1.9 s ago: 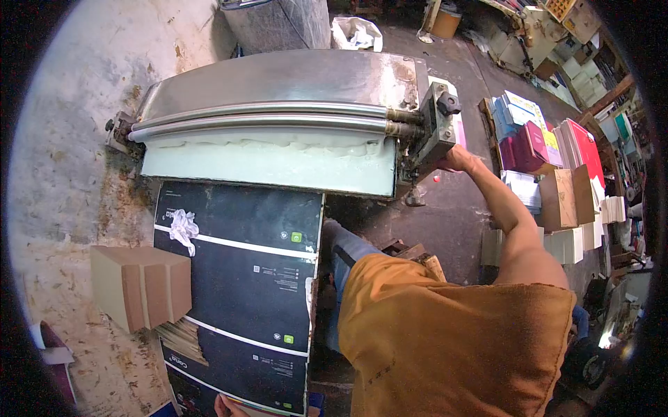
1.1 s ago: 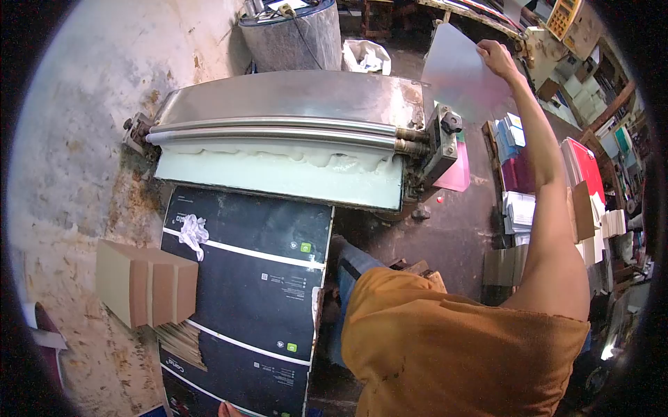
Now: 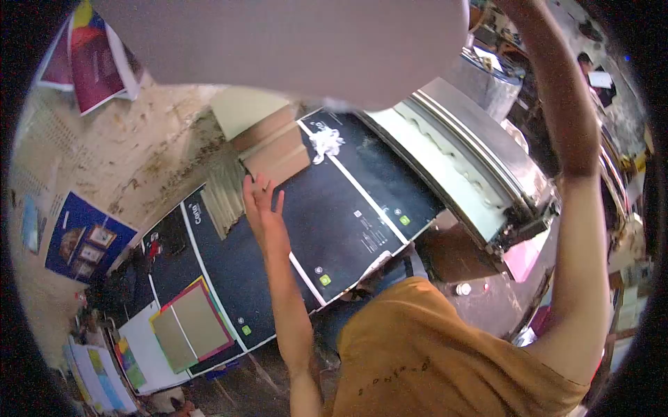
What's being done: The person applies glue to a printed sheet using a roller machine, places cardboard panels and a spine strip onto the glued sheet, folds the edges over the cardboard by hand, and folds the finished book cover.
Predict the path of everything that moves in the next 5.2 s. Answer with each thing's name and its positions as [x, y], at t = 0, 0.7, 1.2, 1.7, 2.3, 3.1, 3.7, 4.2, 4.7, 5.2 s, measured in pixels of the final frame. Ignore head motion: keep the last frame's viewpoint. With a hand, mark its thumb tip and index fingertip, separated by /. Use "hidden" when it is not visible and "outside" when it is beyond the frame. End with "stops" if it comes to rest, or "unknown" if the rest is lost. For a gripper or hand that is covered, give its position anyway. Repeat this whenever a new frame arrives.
colorful printed cover sheet with white back: hidden [214, 146] [272, 221] [287, 225] [313, 243] [300, 229] [295, 226] [296, 237] [290, 234] [290, 234]

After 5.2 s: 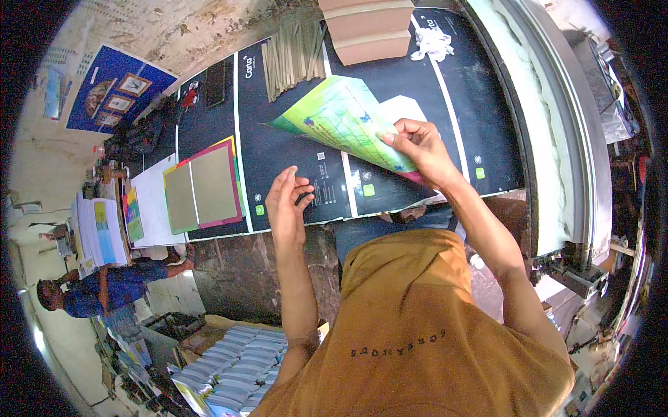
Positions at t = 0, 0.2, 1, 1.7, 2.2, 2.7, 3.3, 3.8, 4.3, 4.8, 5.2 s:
colorful printed cover sheet with white back: [357, 129] [357, 129] [365, 125] [356, 163] [331, 141] [531, 123] [610, 134] [597, 116] [605, 126] hidden [594, 111]
left hand: [289, 175]/[294, 168] [289, 174]/[294, 168] [294, 171]/[296, 170] [276, 176]/[285, 169] [224, 175]/[227, 166] unknown
right hand: [383, 138]/[384, 145] [383, 137]/[384, 144] [391, 133]/[389, 137] [346, 238]/[334, 218] [389, 98]/[376, 49] unknown

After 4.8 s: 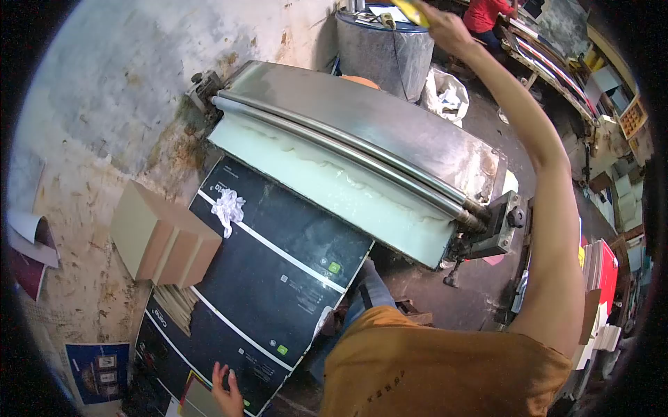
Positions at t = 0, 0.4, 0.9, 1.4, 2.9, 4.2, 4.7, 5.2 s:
colorful printed cover sheet with white back: [410, 11] [360, 96] [358, 99] [353, 110] stops
left hand: [230, 374]/[221, 365] [236, 384]/[224, 375] [240, 362]/[228, 351] [281, 242]/[274, 222] [264, 267]/[257, 249] [310, 170]/[301, 161] [319, 160]/[312, 154] [312, 147]/[315, 152]
right hand: [425, 20]/outside [380, 112]/[381, 97] [356, 104]/[355, 75] [359, 108]/[348, 89] [341, 104]/[336, 83] [341, 114]/[328, 94] unknown

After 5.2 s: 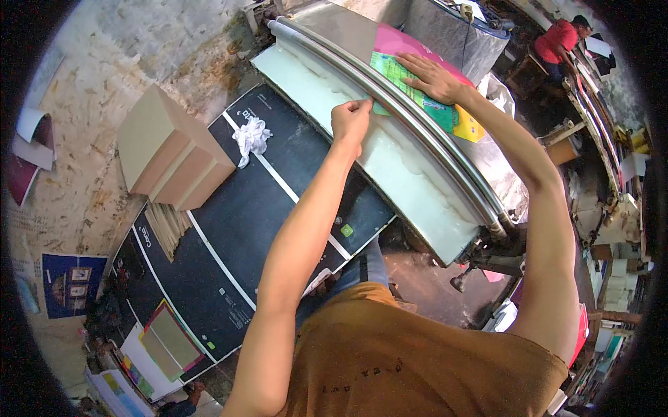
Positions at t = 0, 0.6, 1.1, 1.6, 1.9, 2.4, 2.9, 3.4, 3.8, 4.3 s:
colorful printed cover sheet with white back: [426, 83] [402, 91] [269, 182] [70, 186] [144, 246] [248, 264] [252, 257] stops
grey-brown cardboard panel: [144, 136] [144, 136] [144, 136] [144, 136] [144, 136] [140, 141] [136, 146] [131, 151] [107, 272] [253, 273]
left hand: [369, 101]/[370, 107] [333, 105]/[338, 116] [133, 244]/[146, 245] unknown

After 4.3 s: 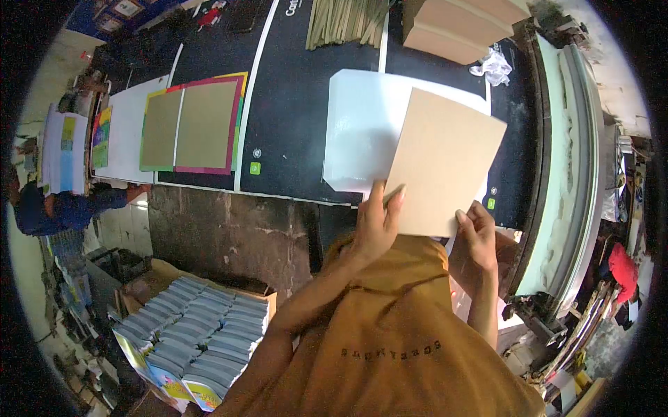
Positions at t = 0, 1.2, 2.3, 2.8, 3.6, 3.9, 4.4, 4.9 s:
grey-brown cardboard panel: [444, 162] [374, 131] [373, 134] [372, 134] [374, 134] [376, 134] stops
left hand: [399, 191]/[393, 183] [326, 171]/[330, 159] stops
right hand: [461, 211]/[461, 198] [410, 160]/[411, 156] stops

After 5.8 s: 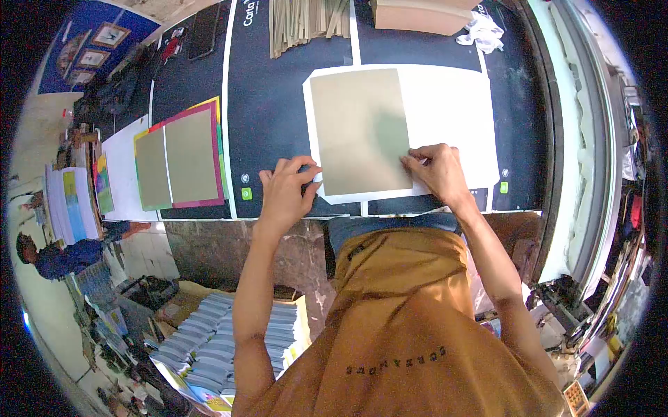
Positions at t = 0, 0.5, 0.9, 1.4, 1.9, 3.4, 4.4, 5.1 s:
left hand: [315, 185]/[319, 173] [314, 185]/[318, 172] [316, 184]/[319, 170] [316, 183]/[318, 170] [317, 183]/[318, 170] [316, 185]/[321, 170] [398, 131]/[385, 100] [396, 132]/[383, 98]
right hand: [408, 158]/[413, 157] [408, 159]/[411, 158] [414, 157]/[413, 154] [448, 158]/[454, 134] [420, 200]/[427, 167] [375, 196]/[373, 153] [457, 187]/[474, 134] [456, 187]/[474, 132]

